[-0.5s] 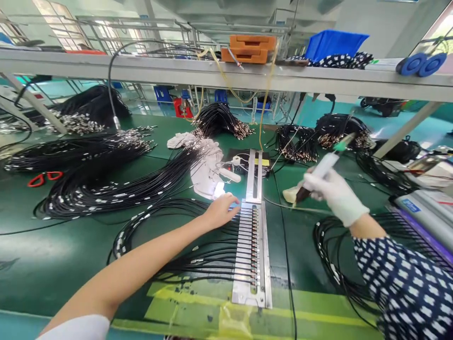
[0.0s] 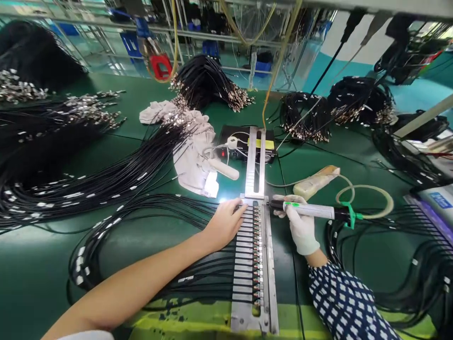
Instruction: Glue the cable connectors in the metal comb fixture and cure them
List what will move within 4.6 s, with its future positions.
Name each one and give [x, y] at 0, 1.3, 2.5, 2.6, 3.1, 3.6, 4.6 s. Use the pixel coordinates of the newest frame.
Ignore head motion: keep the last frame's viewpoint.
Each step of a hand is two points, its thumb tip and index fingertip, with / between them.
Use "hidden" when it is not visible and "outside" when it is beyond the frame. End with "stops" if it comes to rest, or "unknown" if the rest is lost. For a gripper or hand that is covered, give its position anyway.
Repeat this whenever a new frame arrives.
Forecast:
black glue syringe with green cap: [314, 210] [307, 230] [309, 229] stops
right hand: [284, 204]/[286, 199] [273, 215]/[273, 211] [274, 216]/[274, 211] stops

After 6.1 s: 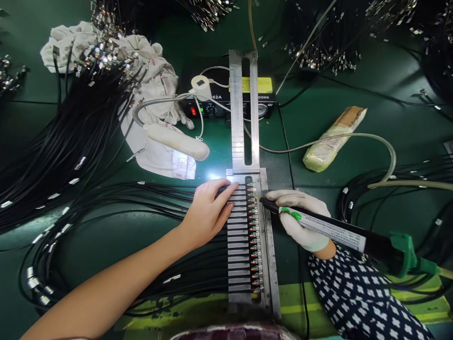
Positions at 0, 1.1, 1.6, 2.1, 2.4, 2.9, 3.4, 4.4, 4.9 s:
black glue syringe with green cap: [338, 233] [336, 230] [339, 248] [340, 248] [340, 248] [339, 246] [342, 248] [343, 259] [344, 259]
right hand: [277, 212]/[277, 206] [277, 209]/[277, 203] [276, 220]/[276, 216] [277, 220]/[277, 216] [278, 221]/[277, 216] [279, 219]/[278, 215] [281, 221]/[280, 215] [279, 229]/[278, 223] [281, 228]/[279, 224]

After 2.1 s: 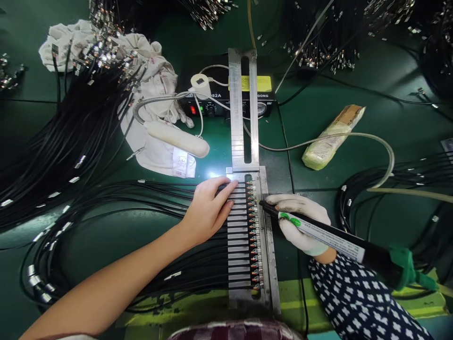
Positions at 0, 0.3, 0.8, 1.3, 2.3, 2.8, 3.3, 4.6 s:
black glue syringe with green cap: [338, 243] [338, 243] [337, 242] [340, 243] [341, 254] [342, 253] [340, 249] [343, 262]
right hand: [276, 217]/[276, 213] [277, 218]/[276, 213] [278, 216]/[277, 212] [280, 217]/[279, 211] [279, 226]/[277, 220] [280, 225]/[278, 221] [279, 222]/[278, 218] [279, 235]/[278, 226]

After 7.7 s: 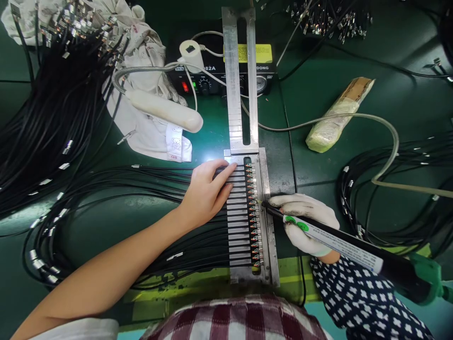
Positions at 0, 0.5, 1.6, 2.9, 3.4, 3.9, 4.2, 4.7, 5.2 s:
black glue syringe with green cap: [350, 249] [349, 247] [360, 258] [351, 257] [350, 256] [350, 253] [350, 256] [351, 260] [350, 267]
right hand: [281, 221]/[280, 214] [281, 220]/[280, 212] [288, 222]/[286, 216] [283, 228]/[282, 222] [284, 226]/[282, 220] [284, 225]/[283, 218] [283, 226]/[281, 221] [286, 230]/[284, 225] [282, 233]/[281, 227]

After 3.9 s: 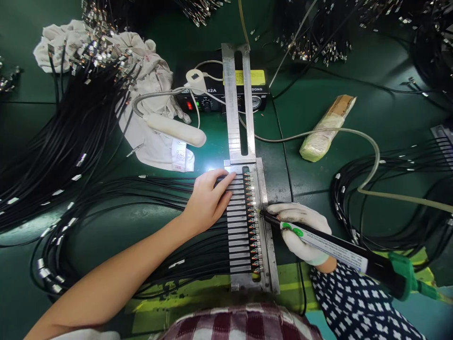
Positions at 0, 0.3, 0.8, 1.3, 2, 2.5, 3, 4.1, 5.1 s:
black glue syringe with green cap: [338, 252] [338, 254] [339, 258] [339, 265] [341, 266] [340, 263] [354, 280] [345, 276] [345, 275]
right hand: [279, 228]/[278, 222] [279, 230]/[277, 224] [282, 233]/[279, 228] [278, 237]/[277, 230] [280, 240]/[278, 232] [280, 236]/[277, 229] [287, 245]/[283, 238] [280, 248]/[280, 240] [282, 246]/[280, 238]

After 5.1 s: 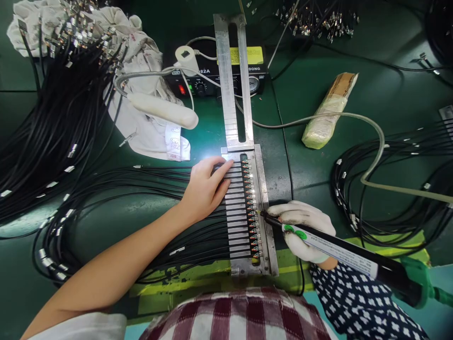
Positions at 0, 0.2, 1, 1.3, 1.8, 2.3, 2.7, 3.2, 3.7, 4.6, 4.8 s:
black glue syringe with green cap: [345, 257] [343, 254] [346, 265] [348, 267] [350, 267] [350, 268] [344, 260] [347, 282] [348, 283] [348, 280] [348, 277]
right hand: [282, 231]/[279, 224] [280, 229]/[278, 222] [282, 237]/[279, 229] [282, 239]/[280, 231] [285, 238]/[282, 233] [286, 240]/[282, 235] [284, 234]/[280, 229] [285, 248]/[282, 244] [285, 248]/[282, 243] [283, 248]/[281, 241] [283, 245]/[281, 240]

